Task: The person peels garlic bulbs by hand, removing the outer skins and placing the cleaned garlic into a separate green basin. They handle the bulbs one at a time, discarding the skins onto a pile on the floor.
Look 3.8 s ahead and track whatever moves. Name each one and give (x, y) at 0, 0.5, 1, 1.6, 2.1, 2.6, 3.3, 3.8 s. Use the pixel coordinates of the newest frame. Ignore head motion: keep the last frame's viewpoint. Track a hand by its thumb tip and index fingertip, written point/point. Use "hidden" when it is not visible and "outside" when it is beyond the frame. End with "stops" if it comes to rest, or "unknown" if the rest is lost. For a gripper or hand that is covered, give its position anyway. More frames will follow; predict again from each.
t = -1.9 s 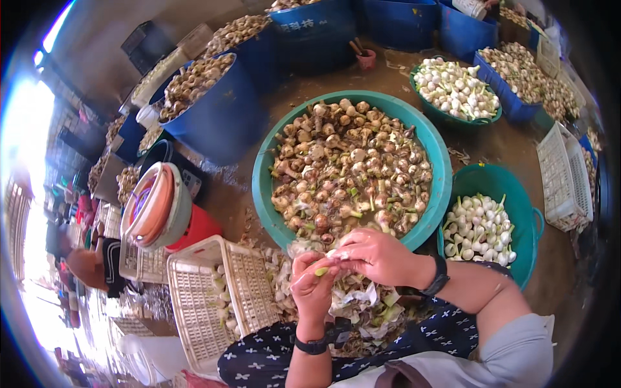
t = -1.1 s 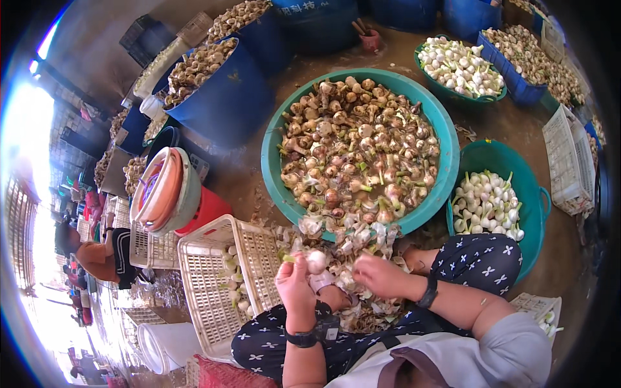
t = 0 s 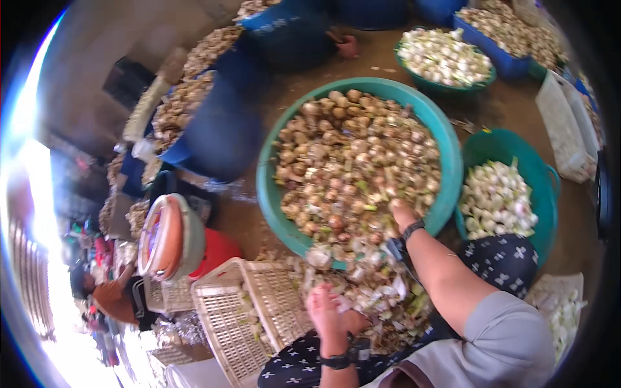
garlic bulb: hidden (355, 266) (362, 297) (333, 287) (234, 350) hidden hidden hidden
garlic bulb: hidden hidden hidden hidden hidden (352, 262) (357, 287) (321, 286)
left hand: (320, 286)/(323, 282) (350, 257)/(354, 253) (361, 297)/(358, 273) (324, 292)/(327, 286) (234, 355)/(241, 338) (333, 257)/(347, 254) (357, 290)/(353, 274) (317, 291)/(320, 284)
right hand: (398, 199)/(397, 203) (367, 271)/(373, 273) (366, 286)/(366, 290) (390, 295)/(382, 293) (387, 224)/(386, 227) (354, 244)/(354, 240) (365, 285)/(364, 284) (388, 281)/(379, 279)

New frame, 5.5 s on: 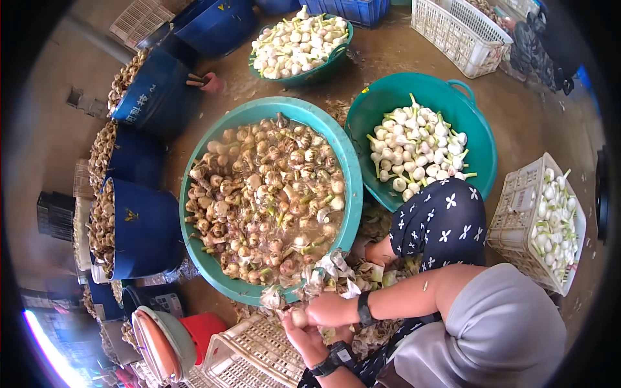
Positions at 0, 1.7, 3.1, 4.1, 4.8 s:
garlic bulb: (300, 316) outside hidden hidden hidden
garlic bulb: hidden hidden (323, 308) (411, 167) hidden
left hand: (283, 312)/(293, 305) outside/(266, 387) (325, 317)/(315, 303) (286, 323)/(279, 321) (283, 307)/(288, 295)
right hand: (308, 315)/(321, 316) (276, 295)/(290, 299) (319, 294)/(322, 300) (303, 211)/(309, 212) (309, 300)/(313, 306)

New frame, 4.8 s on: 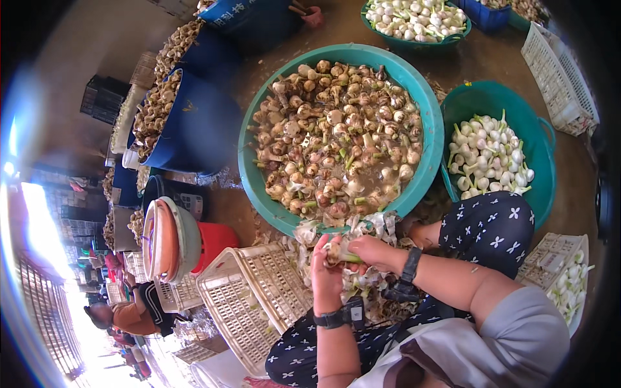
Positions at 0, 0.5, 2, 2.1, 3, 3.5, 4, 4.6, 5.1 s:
garlic bulb: (337, 252) (331, 260) (252, 313) (240, 328) hidden hidden hidden hidden hidden
garlic bulb: hidden hidden hidden hidden hidden (339, 243) (333, 259) (350, 267) (362, 256)
left hand: (318, 245)/(327, 236) (327, 265)/(326, 254) (255, 334)/(263, 314) (257, 322)/(273, 303) (334, 246)/(345, 242) (313, 241)/(324, 232) (325, 263)/(322, 252) (348, 265)/(347, 255) (356, 281)/(354, 263)
right hand: (345, 249)/(346, 257) (346, 251)/(343, 258) (357, 266)/(352, 256) (343, 235)/(342, 234) (384, 180)/(388, 185) (353, 239)/(337, 227) (347, 264)/(343, 261) (361, 261)/(365, 268) (357, 257)/(357, 262)

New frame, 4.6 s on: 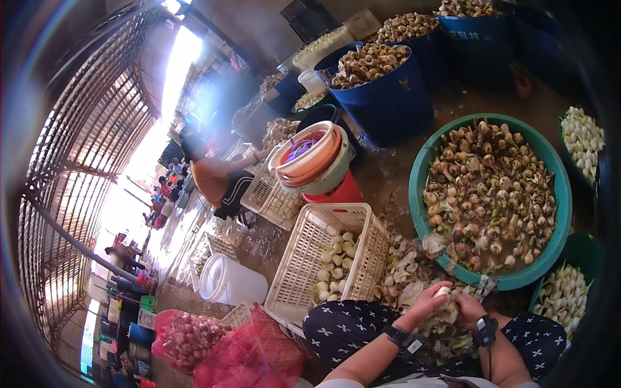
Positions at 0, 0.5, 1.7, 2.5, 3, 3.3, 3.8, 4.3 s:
garlic bulb: (443, 294) (464, 291) hidden hidden hidden hidden hidden hidden
garlic bulb: hidden hidden (469, 249) (458, 274) (445, 278) (428, 271) (424, 281) (400, 270)
left hand: (446, 290)/(449, 283) (442, 305)/(455, 290) (436, 249)/(433, 254) (453, 265)/(460, 269) (439, 278)/(444, 271) (419, 263)/(427, 262) (422, 271)/(428, 273) (386, 262)/(399, 264)
right hand: (453, 296)/(450, 304) (460, 289)/(456, 293) (468, 257)/(471, 248) (466, 274)/(458, 282) (466, 275)/(459, 276) (475, 288)/(472, 274) (489, 277)/(488, 265) (447, 295)/(454, 291)

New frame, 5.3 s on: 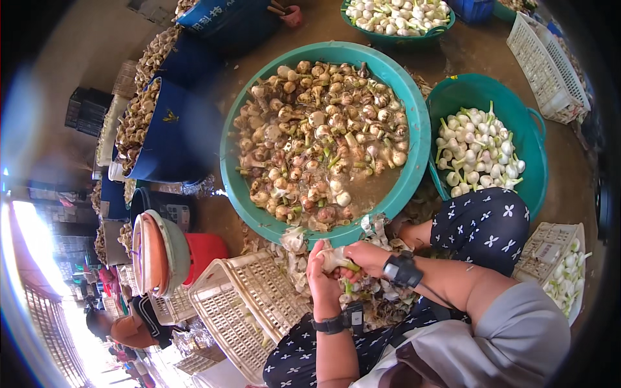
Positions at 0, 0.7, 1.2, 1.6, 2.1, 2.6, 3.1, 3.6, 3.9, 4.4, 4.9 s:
garlic bulb: (332, 260) (329, 265) (274, 302) (226, 344) hidden hidden hidden hidden hidden hidden hidden
garlic bulb: hidden hidden hidden hidden (337, 251) (344, 266) (301, 282) (322, 277) (317, 278) (250, 328) hidden
left hand: (316, 251)/(325, 241) (311, 269)/(316, 260) (279, 288)/(280, 287) (238, 336)/(242, 323) (325, 236)/(330, 233) (344, 273)/(338, 253) (295, 279)/(302, 273) (304, 272)/(307, 273) (295, 274)/(302, 275) (254, 323)/(262, 315) (296, 240)/(304, 236)
right hand: (341, 252)/(338, 263) (358, 256)/(347, 262) (333, 264)/(343, 257) (357, 186)/(360, 185) (344, 254)/(351, 252) (343, 247)/(343, 255) (369, 241)/(360, 236) (330, 278)/(328, 271) (335, 272)/(331, 266) (354, 227)/(354, 217) (341, 219)/(343, 225)

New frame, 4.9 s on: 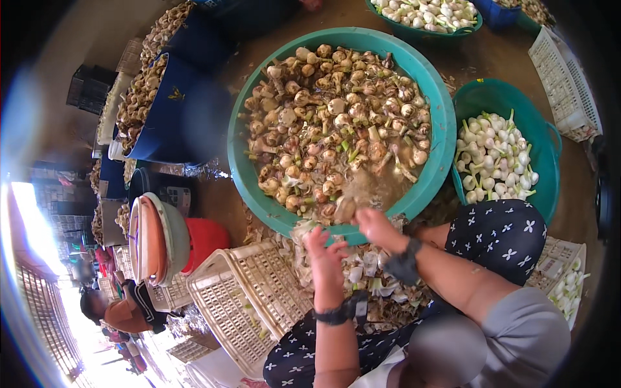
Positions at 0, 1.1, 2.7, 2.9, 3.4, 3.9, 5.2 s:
garlic bulb: (347, 208) (315, 259) hidden hidden hidden hidden hidden
garlic bulb: hidden hidden (357, 260) (328, 255) (332, 262) (447, 149) hidden
left hand: (310, 235)/(318, 230) (300, 256)/(309, 253) (359, 266)/(357, 244) (325, 259)/(322, 250) (310, 258)/(317, 262) (350, 261)/(366, 223) (362, 271)/(356, 245)
right hand: (358, 214)/(359, 221) (400, 233)/(397, 239) (362, 245)/(366, 253) (366, 270)/(363, 269) (356, 273)/(345, 264) (372, 188)/(372, 187) (359, 248)/(360, 254)

